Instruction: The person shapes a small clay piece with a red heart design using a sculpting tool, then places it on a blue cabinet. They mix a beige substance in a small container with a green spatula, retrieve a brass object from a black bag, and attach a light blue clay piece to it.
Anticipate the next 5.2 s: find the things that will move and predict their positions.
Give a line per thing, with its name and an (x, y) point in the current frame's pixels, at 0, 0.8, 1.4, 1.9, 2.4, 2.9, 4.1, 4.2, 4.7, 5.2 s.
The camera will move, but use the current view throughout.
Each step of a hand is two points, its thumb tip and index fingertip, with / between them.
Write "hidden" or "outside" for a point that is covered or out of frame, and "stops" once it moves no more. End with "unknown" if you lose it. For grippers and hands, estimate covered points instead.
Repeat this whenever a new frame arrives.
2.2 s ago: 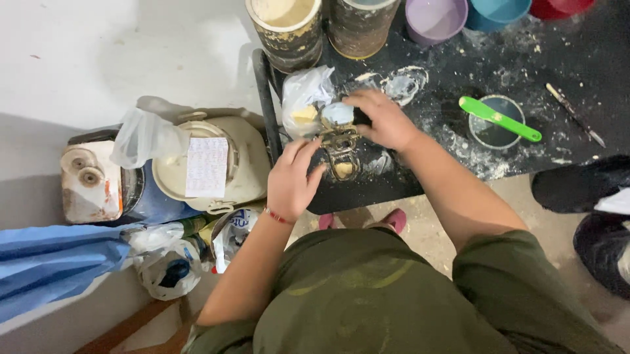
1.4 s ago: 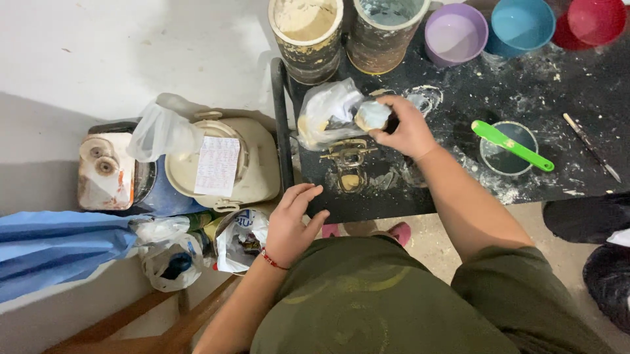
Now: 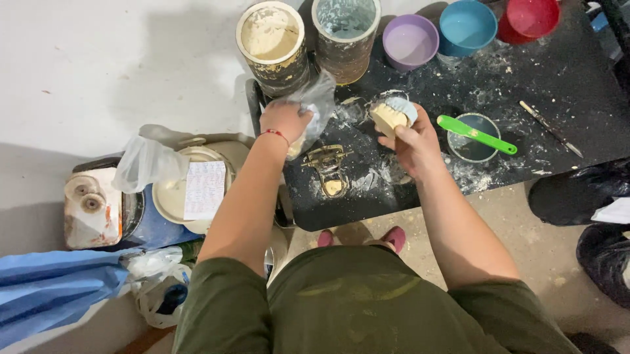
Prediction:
light blue and beige dental cast: (394, 115) (306, 196) (305, 208) (308, 212) (318, 211) (317, 213) (329, 249) (334, 254) (379, 290) (386, 307)
clear plastic bag with casts: (309, 110) (301, 121) stops
left hand: (311, 114)/(299, 113) (311, 219)/(288, 176) (295, 233)/(279, 207) (298, 239)/(285, 212) (315, 256)/(297, 205) (315, 232)/(298, 199) (323, 264)/(315, 242) (327, 269)/(321, 247) (378, 313)/(373, 287) (383, 335)/(373, 304)
right hand: (396, 128)/(400, 106) (314, 220)/(313, 177) (309, 241)/(325, 187) (318, 237)/(329, 188) (324, 238)/(338, 188) (325, 234)/(339, 188) (352, 266)/(353, 216) (357, 270)/(358, 220) (397, 304)/(396, 257) (405, 318)/(400, 272)

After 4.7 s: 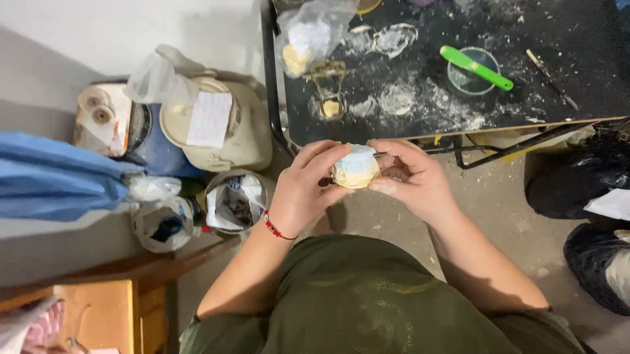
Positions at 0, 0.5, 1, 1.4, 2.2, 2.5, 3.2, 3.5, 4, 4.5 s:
light blue and beige dental cast: (355, 166) (361, 192) (334, 172) (328, 96) (329, 99) (330, 102) stops
brass dental articulator: (328, 88) (328, 88) (328, 88) (328, 88) (328, 88) (328, 88) (328, 88) (328, 88) (328, 88) (328, 74)
left hand: (351, 184)/(348, 146) (353, 213)/(348, 177) (332, 188)/(325, 159) (322, 110)/(319, 87) (320, 111)/(322, 93) (321, 114)/(322, 99) (322, 117)/(324, 105) (322, 116)/(324, 104) (319, 120)/(321, 104) (308, 121)/(318, 105)
right hand: (371, 187)/(376, 145) (377, 209)/(379, 169) (344, 186)/(347, 156) (335, 107)/(336, 84) (336, 110)/(338, 86) (336, 112)/(338, 91) (340, 114)/(341, 95) (340, 114)/(341, 96) (353, 110)/(347, 90) (358, 90)/(336, 83)

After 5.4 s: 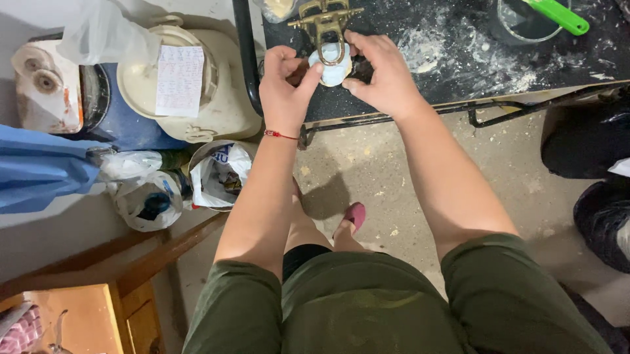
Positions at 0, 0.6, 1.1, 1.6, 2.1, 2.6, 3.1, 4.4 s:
brass dental articulator: (327, 28) (327, 28) (327, 28) (334, 18) (334, 17) (334, 18) (334, 18) (326, 25)
left hand: (319, 68)/(296, 58) (318, 68)/(296, 60) (315, 26)/(295, 5) (342, 22)/outside (338, 24)/outside (339, 23)/outside (338, 24)/outside (321, 75)/(314, 54)
right hand: (346, 83)/(347, 34) (346, 83)/(348, 37) (322, 99)/(350, 31) (323, 90)/(352, 30) (323, 91)/(348, 37) (326, 90)/(350, 41) (329, 90)/(351, 40) (345, 77)/(349, 41)

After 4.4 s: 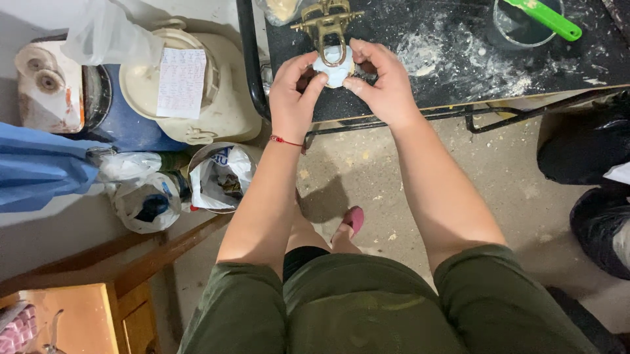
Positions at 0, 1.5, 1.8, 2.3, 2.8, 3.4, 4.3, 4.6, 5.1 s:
left hand: (323, 76)/(316, 56) (321, 78)/(315, 61) (321, 79)/(313, 59) (338, 86)/(320, 60) (339, 86)/(320, 60) (338, 88)/(321, 59) (336, 90)/(320, 66) (334, 91)/(321, 65) (326, 85)/(321, 63)
right hand: (346, 80)/(350, 45) (346, 80)/(349, 46) (346, 79)/(350, 45) (363, 77)/(359, 36) (364, 79)/(359, 36) (361, 80)/(359, 37) (341, 82)/(345, 55) (346, 79)/(348, 50) (356, 69)/(350, 56)

